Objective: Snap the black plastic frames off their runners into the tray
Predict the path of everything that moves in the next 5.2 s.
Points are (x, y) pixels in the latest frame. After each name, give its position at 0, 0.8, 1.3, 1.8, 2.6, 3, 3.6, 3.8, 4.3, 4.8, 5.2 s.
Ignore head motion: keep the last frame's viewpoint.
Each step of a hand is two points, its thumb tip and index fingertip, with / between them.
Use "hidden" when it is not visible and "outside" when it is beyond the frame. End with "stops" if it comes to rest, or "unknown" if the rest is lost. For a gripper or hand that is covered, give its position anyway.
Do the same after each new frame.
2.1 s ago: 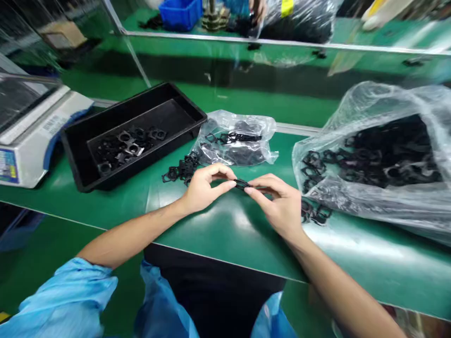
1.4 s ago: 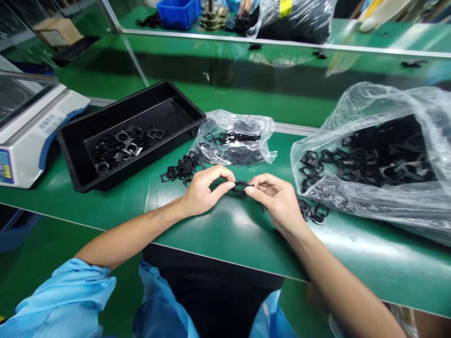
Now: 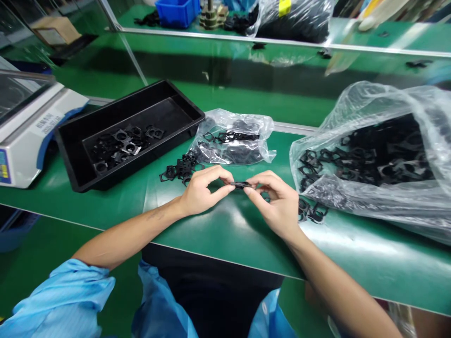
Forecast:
black plastic frame: (240, 185) (239, 185) (240, 184) (239, 183) (239, 187) (237, 188) (243, 194) (244, 192) (239, 193) stops
left hand: (234, 184)/(231, 185) (234, 186)/(231, 186) (236, 185)/(232, 185) (237, 184)/(231, 180) (238, 190)/(237, 186) (239, 190)/(233, 185) (242, 193)/(236, 191) (242, 194)/(238, 192) (240, 192)/(232, 191) (239, 191)/(236, 187) (240, 192)/(234, 186)
right hand: (245, 186)/(246, 185) (243, 185)/(248, 187) (244, 185)/(247, 184) (240, 185)/(242, 183) (240, 184)/(243, 190) (240, 186)/(243, 190) (246, 190)/(244, 196) (246, 190)/(237, 192) (241, 196)/(239, 197) (244, 193)/(243, 197) (242, 192)/(243, 195)

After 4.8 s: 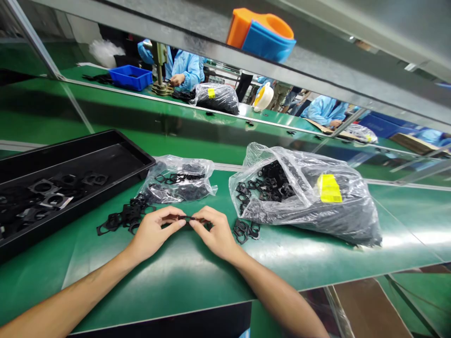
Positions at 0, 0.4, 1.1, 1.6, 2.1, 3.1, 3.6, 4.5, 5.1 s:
right hand: (190, 221)/(189, 225) (187, 220)/(190, 224) (187, 215)/(189, 219) (186, 213)/(187, 219) (185, 215)/(187, 223) (186, 212)/(185, 218) (186, 213)/(187, 221) (184, 215)/(186, 226) (187, 210)/(187, 218)

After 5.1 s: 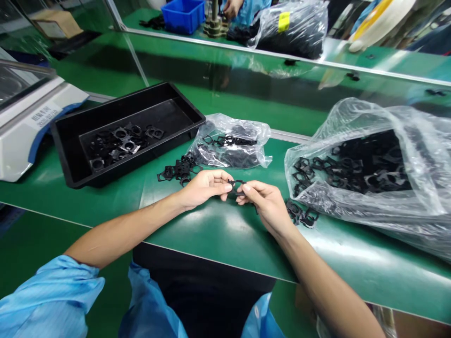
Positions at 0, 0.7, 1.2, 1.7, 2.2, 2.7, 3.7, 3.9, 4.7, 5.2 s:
right hand: (241, 183)/(238, 191) (238, 190)/(239, 190) (236, 194)/(233, 200) (236, 194)/(231, 197) (238, 193)/(232, 186) (235, 193)/(232, 192) (234, 194)/(228, 190) (238, 190)/(236, 182) (243, 180)/(239, 184) (240, 187)/(241, 186)

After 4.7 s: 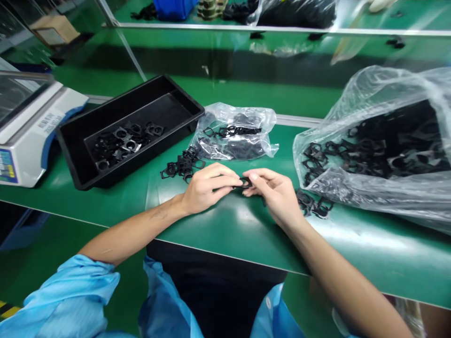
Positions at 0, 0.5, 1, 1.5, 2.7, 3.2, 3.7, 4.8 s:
black plastic frame: hidden hidden hidden hidden (244, 163) (244, 167) (247, 175) (243, 181)
left hand: (234, 183)/(242, 185) (236, 180)/(241, 176) (235, 172)/(241, 177) (123, 127)/(135, 124) (239, 152)/(245, 149) (240, 163)/(238, 162) (236, 173)/(227, 174) (241, 183)/(246, 175)
right hand: (247, 172)/(243, 176) (244, 180)/(245, 179) (239, 179)/(249, 180) (271, 171)/(273, 173) (243, 176)/(244, 169) (241, 174)/(253, 159) (247, 174)/(255, 172) (246, 182)/(246, 173)

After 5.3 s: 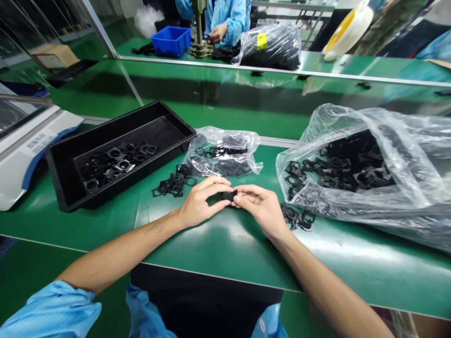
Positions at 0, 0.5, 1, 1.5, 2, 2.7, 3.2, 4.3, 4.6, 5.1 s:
left hand: (228, 199)/(234, 191) (231, 201)/(235, 192) (232, 201)/(239, 192) (226, 192)/(224, 189) (228, 192)/(226, 194) (229, 199)/(233, 194) (228, 194)/(229, 193) (228, 193)/(225, 193) (230, 195)/(224, 193) (231, 197)/(229, 195)
right hand: (233, 196)/(234, 190) (234, 195)/(234, 191) (232, 197)/(238, 195) (234, 194)/(237, 196) (235, 195)/(238, 196) (239, 188)/(242, 196) (238, 195)/(236, 195) (234, 193)/(236, 195) stops

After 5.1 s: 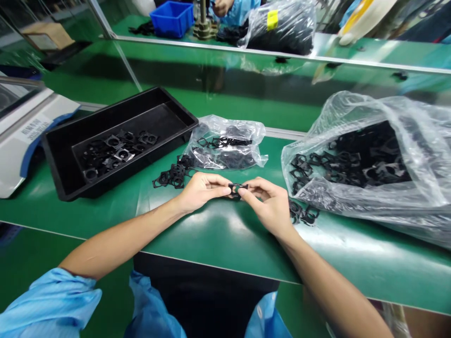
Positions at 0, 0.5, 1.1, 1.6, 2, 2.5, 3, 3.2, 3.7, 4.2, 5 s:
right hand: (237, 187)/(241, 190) (234, 190)/(242, 194) (235, 187)/(238, 186) (235, 188)/(237, 193) (235, 187)/(235, 191) (235, 188)/(237, 198) (237, 189)/(234, 194) (238, 187)/(235, 196) (235, 186)/(235, 193) (235, 187)/(235, 198) (236, 187)/(238, 186)

